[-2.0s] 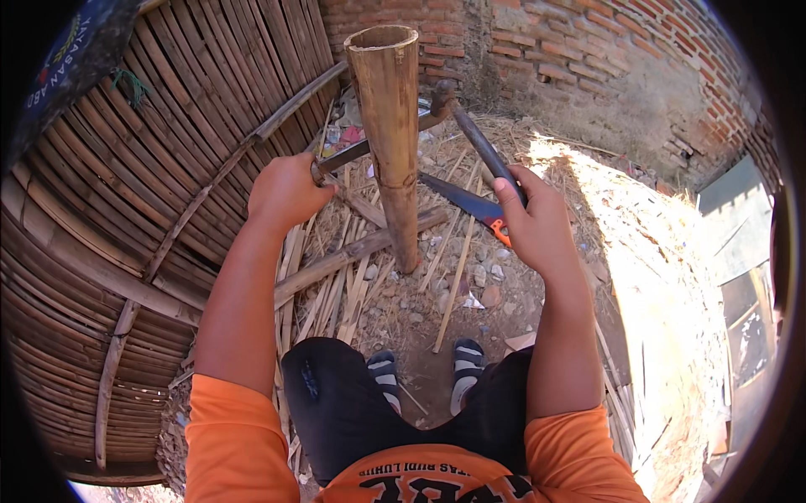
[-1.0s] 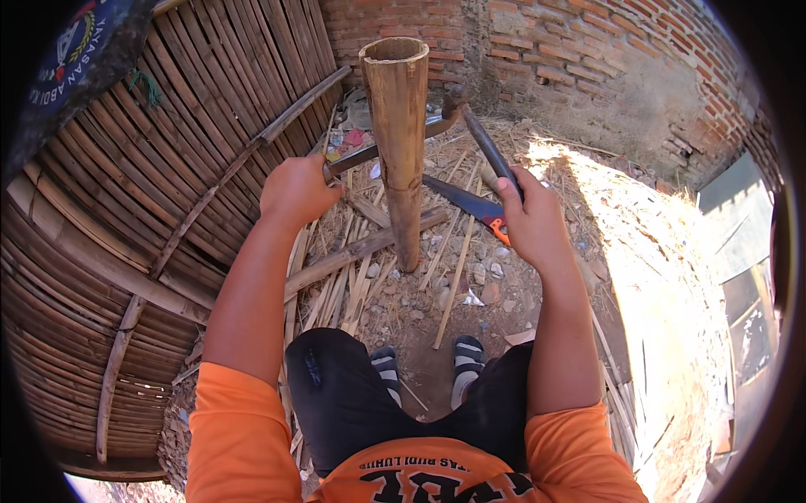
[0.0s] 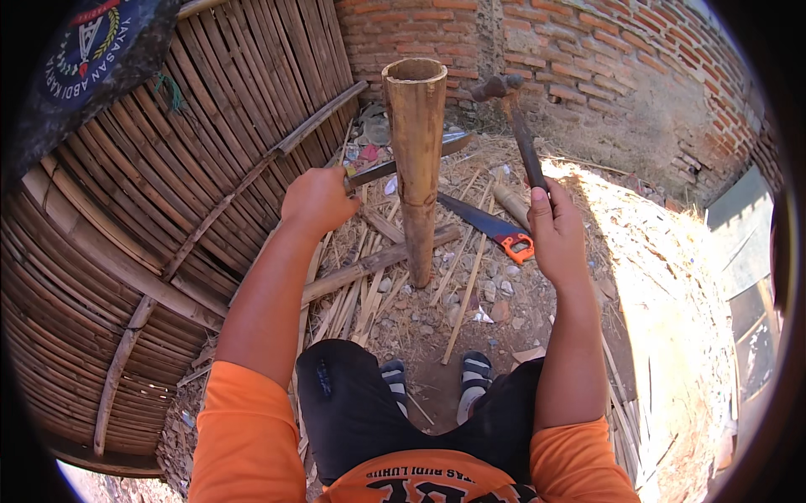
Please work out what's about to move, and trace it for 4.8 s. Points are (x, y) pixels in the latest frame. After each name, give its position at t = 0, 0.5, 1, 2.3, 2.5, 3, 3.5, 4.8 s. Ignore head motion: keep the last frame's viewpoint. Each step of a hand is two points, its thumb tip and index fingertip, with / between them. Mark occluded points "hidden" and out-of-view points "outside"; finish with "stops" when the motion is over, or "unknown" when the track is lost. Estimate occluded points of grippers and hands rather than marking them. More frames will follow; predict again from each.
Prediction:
ball-peen hammer with dark handle: (524, 138) (499, 166) (538, 126) (530, 101) outside (405, 39) (359, 41) (350, 48)
machete with wooden handle: (377, 172) (380, 178) (372, 177) (376, 185) (379, 190) (378, 209) stops
thick hollow bamboo pole: (417, 179) (417, 179) (417, 179) (417, 179) (417, 179) (453, 193) (422, 188) (426, 190)
left hand: (354, 202)/(338, 189) (361, 206)/(342, 189) (352, 208)/(334, 193) (357, 216)/(338, 201) (360, 221)/(340, 206) (260, 184)/(213, 112) (169, 208)/(135, 113) unknown
right hand: (528, 191)/(527, 187) (518, 199)/(520, 191) (539, 182)/(537, 174) (533, 147)/(520, 176) (478, 28)/(496, 56) (412, 55)/(444, 68) (381, 58)/(415, 71) (369, 70)/(401, 76)

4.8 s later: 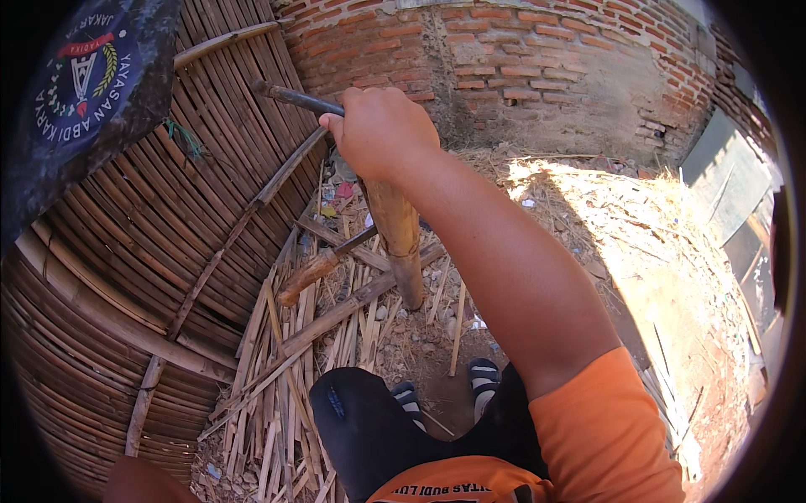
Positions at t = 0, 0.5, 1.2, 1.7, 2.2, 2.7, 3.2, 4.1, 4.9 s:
ball-peen hammer with dark handle: (310, 103) (311, 102) (306, 100) (504, 71) (501, 120) (455, 182) (446, 185) (448, 123) (449, 129)
machete with wooden handle: (356, 240) (356, 240) (356, 240) (344, 225) (339, 222) (331, 218) (320, 219) stops
thick hollow bamboo pole: (395, 216) (394, 215) (383, 214) (344, 214) stops
right hand: (328, 120)/(358, 119) (333, 117)/(364, 116) (323, 116)/(358, 118) (510, 128)/(506, 143) (496, 180)/(501, 190) (464, 208)/(475, 218) (462, 202)/(473, 212) (467, 165)/(477, 188) (464, 176)/(473, 197)

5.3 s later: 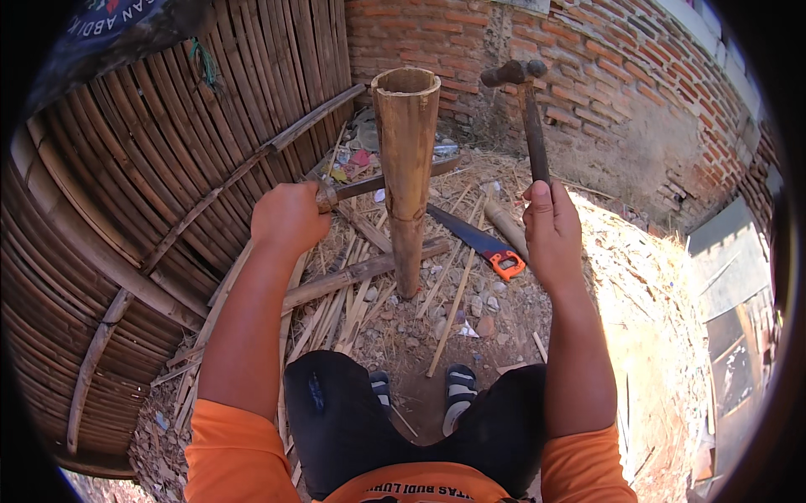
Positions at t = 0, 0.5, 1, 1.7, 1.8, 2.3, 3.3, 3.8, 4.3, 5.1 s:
ball-peen hammer with dark handle: (534, 133) (506, 181) (505, 181) (495, 195) (520, 173) (555, 140) (493, 184) (536, 152) (487, 207) (434, 202)
machete with wooden handle: (361, 187) (365, 189) (365, 190) (378, 188) (365, 189) (363, 188) (364, 187) (363, 187) (377, 185) (377, 193)
left hand: (322, 218)/(312, 200) (323, 214)/(313, 206) (324, 220)/(313, 206) (332, 216)/(321, 202) (325, 219)/(315, 205) (324, 217)/(314, 202) (323, 214)/(313, 203) (322, 216)/(313, 202) (334, 213)/(326, 203) (335, 224)/(325, 214)
right hand: (531, 186)/(524, 207) (507, 207)/(509, 218) (518, 208)/(510, 230) (518, 213)/(511, 231) (529, 207)/(516, 232) (544, 191)/(531, 216) (510, 210)/(509, 232) (533, 197)/(521, 217) (499, 257)/(485, 275) (452, 255)/(454, 264)

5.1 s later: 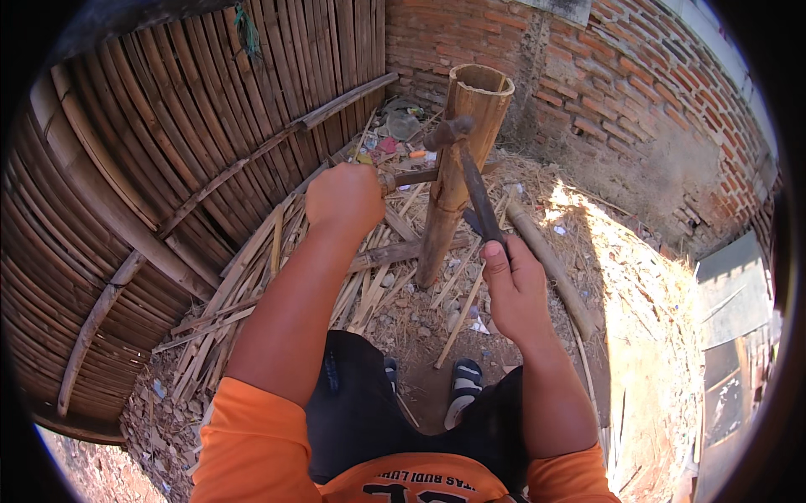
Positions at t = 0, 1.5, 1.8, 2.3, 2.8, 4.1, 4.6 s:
ball-peen hammer with dark handle: (476, 191) (513, 225) (581, 182) (601, 138) (541, 156) (533, 167) (572, 136)
right hand: (490, 243)/(487, 254) (516, 280)/(509, 279) (588, 222)/(571, 237) (603, 166)/(581, 186) (544, 183)/(542, 206) (543, 195)/(537, 221) (572, 171)/(556, 196)

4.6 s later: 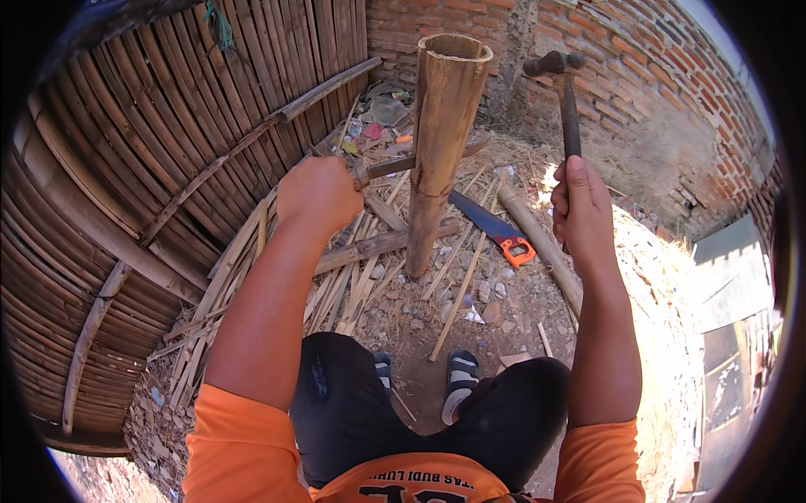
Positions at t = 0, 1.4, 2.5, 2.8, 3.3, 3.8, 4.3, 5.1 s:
ball-peen hammer with dark handle: (569, 118) (514, 173) (529, 137) (556, 126) (511, 160) (513, 156) (546, 131) (544, 135)
right hand: (571, 156)/(552, 184) (519, 195)/(518, 216) (531, 173)/(527, 195) (553, 166)/(538, 189) (516, 188)/(520, 210) (523, 185)/(517, 215) (546, 170)/(529, 197) (538, 175)/(526, 200)

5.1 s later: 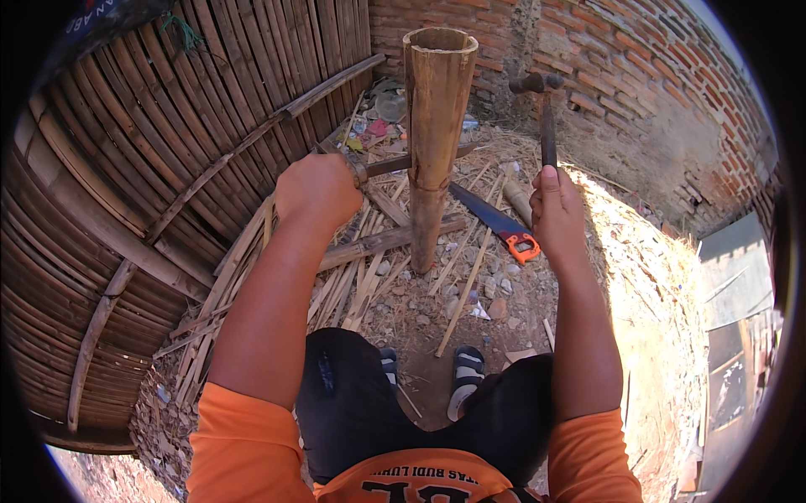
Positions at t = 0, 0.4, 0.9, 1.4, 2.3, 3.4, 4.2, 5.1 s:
ball-peen hammer with dark handle: (548, 131) (565, 132) (496, 174) (522, 153) (555, 139) (536, 150) (565, 201) (490, 191)
machete with wooden handle: (388, 165) (391, 167) (388, 168) (383, 168) (388, 167) (389, 168) (455, 152) (443, 154)
thick hollow bamboo pole: (431, 157) (431, 157) (431, 157) (431, 157) (431, 157) (431, 157) (507, 162) (490, 160)
left hand: (344, 196)/(334, 183) (348, 195)/(338, 181) (344, 197)/(335, 184) (336, 197)/(329, 188) (340, 193)/(335, 185) (342, 195)/(335, 186) (420, 180)/(393, 151) (382, 172)/(376, 159)
right hand: (542, 171)/(531, 196) (549, 172)/(538, 194) (509, 192)/(510, 216) (525, 183)/(518, 210) (538, 178)/(527, 201) (526, 183)/(515, 209) (565, 254)/(561, 228) (504, 243)/(510, 207)

